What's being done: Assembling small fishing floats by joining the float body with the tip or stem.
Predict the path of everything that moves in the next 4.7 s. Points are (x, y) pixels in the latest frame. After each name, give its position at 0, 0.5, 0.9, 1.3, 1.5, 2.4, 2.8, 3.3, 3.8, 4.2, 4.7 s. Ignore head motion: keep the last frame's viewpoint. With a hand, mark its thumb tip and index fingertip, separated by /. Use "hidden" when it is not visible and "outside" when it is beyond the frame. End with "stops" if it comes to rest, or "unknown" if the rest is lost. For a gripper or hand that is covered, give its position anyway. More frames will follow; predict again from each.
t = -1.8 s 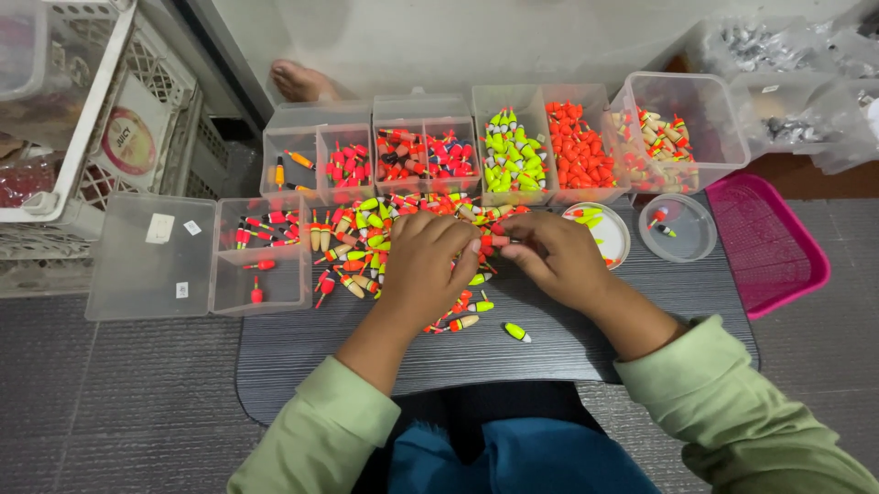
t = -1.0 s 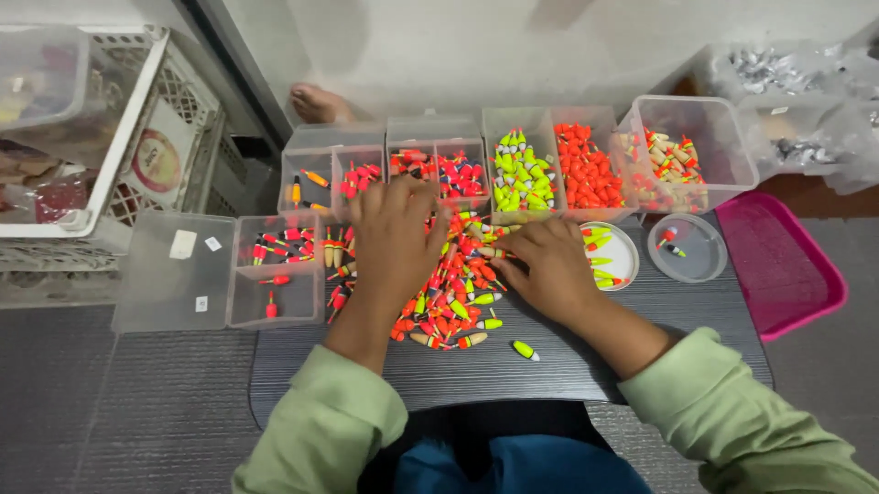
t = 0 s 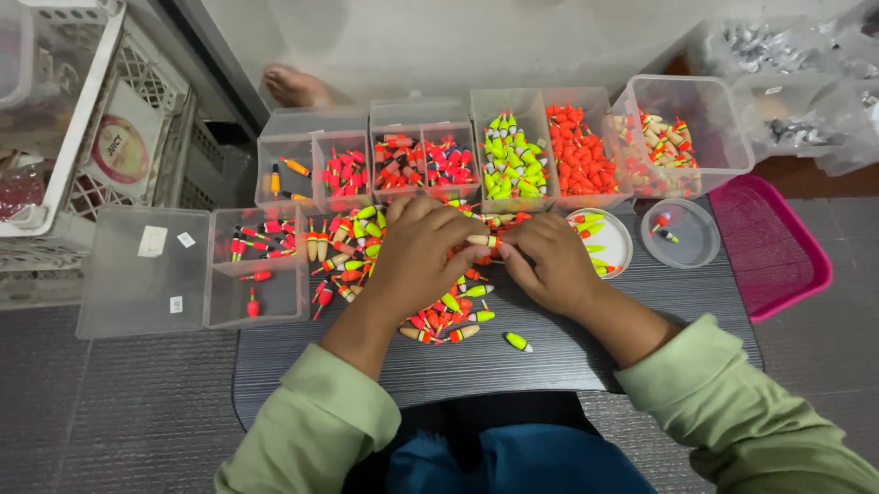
beige striped fishing float: (482, 240) (485, 239) (484, 239) (484, 239) (487, 238) (501, 220) (645, 169) (602, 172) (602, 172) (600, 174) (640, 151)
left hand: (486, 251)/(486, 230) (486, 244)/(486, 230) (487, 249)/(491, 225) (489, 244)/(489, 230) (491, 249)/(493, 226) (487, 238)/(482, 215) (462, 222)/(463, 195) (473, 225)/(477, 206) (476, 235)/(481, 219) stops
right hand: (502, 249)/(500, 241) (504, 247)/(501, 239) (505, 245)/(500, 236) (504, 245)/(500, 237) (503, 246)/(502, 237) (520, 232)/(523, 221) (642, 171)/(652, 193) (495, 257)/(497, 231) (617, 171)/(625, 149) (609, 171)/(616, 167) (631, 147)/(632, 138)

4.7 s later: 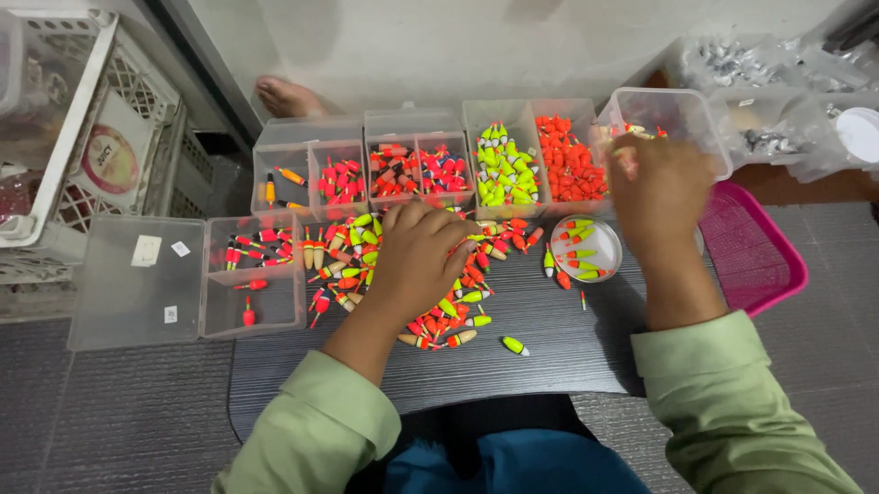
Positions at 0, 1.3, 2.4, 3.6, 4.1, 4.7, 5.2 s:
left hand: (473, 243)/(475, 228) (470, 238)/(467, 235) (473, 243)/(475, 239) (473, 241)/(474, 240) (475, 242)/(477, 238) (474, 241)/(476, 240) (443, 212)/(444, 202)
right hand: (616, 156)/(617, 147) (498, 244)/(496, 229) (498, 247)/(502, 234) (499, 250)/(504, 231) (495, 255)/(499, 229) (494, 257)/(502, 225) (653, 150)/(676, 137)

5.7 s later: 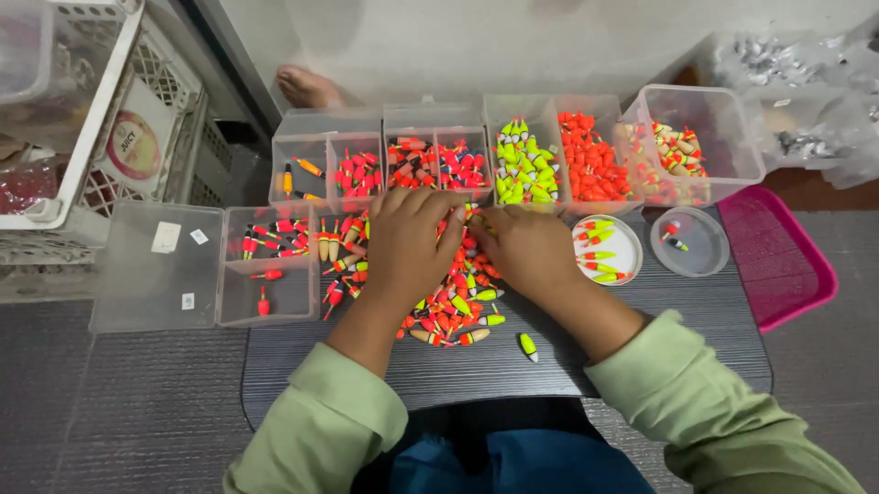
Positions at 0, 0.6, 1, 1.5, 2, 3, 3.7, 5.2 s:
left hand: (462, 213)/(464, 202) (476, 220)/(472, 220) (478, 227)/(477, 226) (478, 225)/(477, 227) (477, 225)/(476, 227) (478, 225)/(475, 230) (478, 225)/(476, 200) (492, 236)/(488, 226)
right hand: (481, 236)/(487, 215) (499, 226)/(499, 210) (492, 232)/(498, 215) (492, 238)/(500, 213) (488, 245)/(499, 210) (487, 246)/(499, 211) (672, 149)/(680, 141) (506, 245)/(501, 243)

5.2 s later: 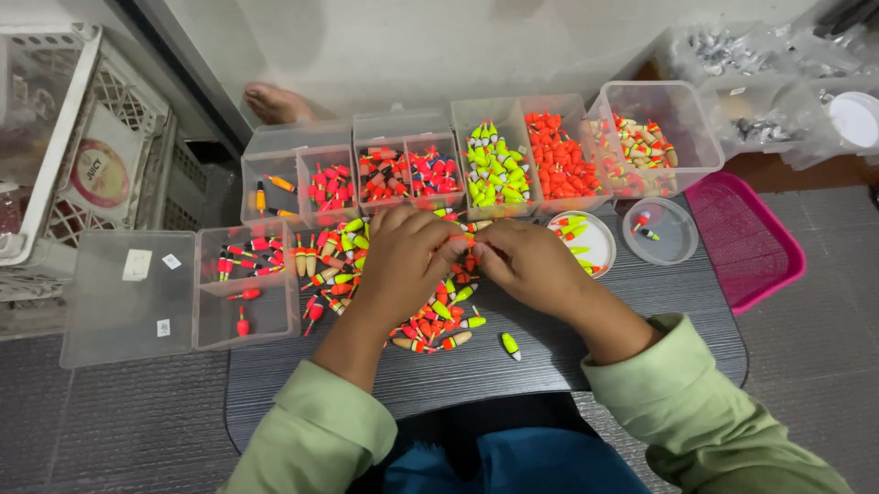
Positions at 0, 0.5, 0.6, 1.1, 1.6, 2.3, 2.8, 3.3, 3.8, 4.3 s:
left hand: (466, 244)/(462, 234) (467, 246)/(467, 227) (467, 247)/(467, 224) (463, 244)/(463, 225) (464, 243)/(462, 222) (461, 239)/(458, 199) (456, 239)/(457, 210) (462, 240)/(454, 245) (464, 244)/(460, 235) (470, 249)/(460, 225)
right hand: (481, 251)/(477, 249) (481, 248)/(478, 246) (479, 248)/(479, 247) (481, 246)/(477, 243) (482, 245)/(477, 242) (566, 179)/(570, 172) (469, 286)/(470, 265) (466, 253)/(464, 237) (474, 247)/(470, 240) (475, 248)/(471, 241)

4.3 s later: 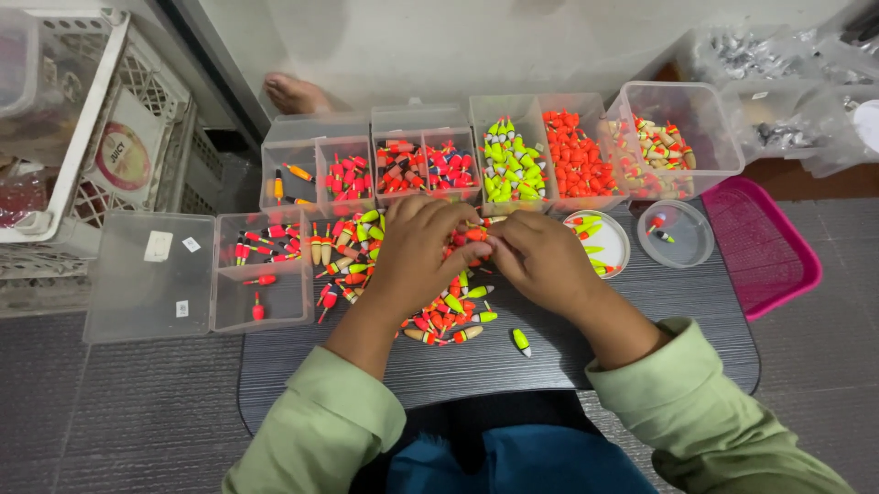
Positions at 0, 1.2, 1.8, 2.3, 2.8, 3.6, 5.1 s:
orange fishing float: (477, 235) (478, 233) (479, 231) (501, 209) hidden hidden hidden
left hand: (487, 244)/(478, 219) (482, 237)/(479, 221) (486, 240)/(484, 209) (476, 228)/(477, 192) (473, 226)/(480, 193) (471, 238)/(475, 238) (475, 236)/(477, 238)
right hand: (492, 243)/(488, 235) (495, 241)/(491, 231) (501, 233)/(500, 225) (571, 185)/(576, 172) (488, 253)/(496, 239) (489, 242)/(486, 229) (486, 254)/(501, 243)

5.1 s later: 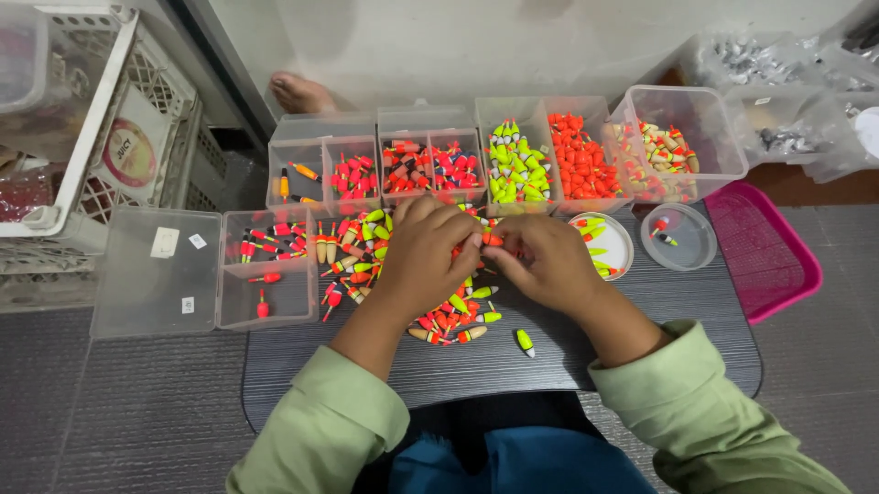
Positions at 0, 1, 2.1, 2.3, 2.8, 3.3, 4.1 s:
left hand: (478, 235)/(480, 237) (479, 235)/(481, 236) (468, 228)/(473, 213) (465, 228)/(472, 215) (472, 241)/(473, 227) stops
right hand: (488, 254)/(504, 243) (492, 247)/(496, 228) (573, 180)/(596, 181) (482, 267)/(485, 249) (483, 252)/(480, 228) (480, 246)/(489, 216) (486, 243)/(494, 222)

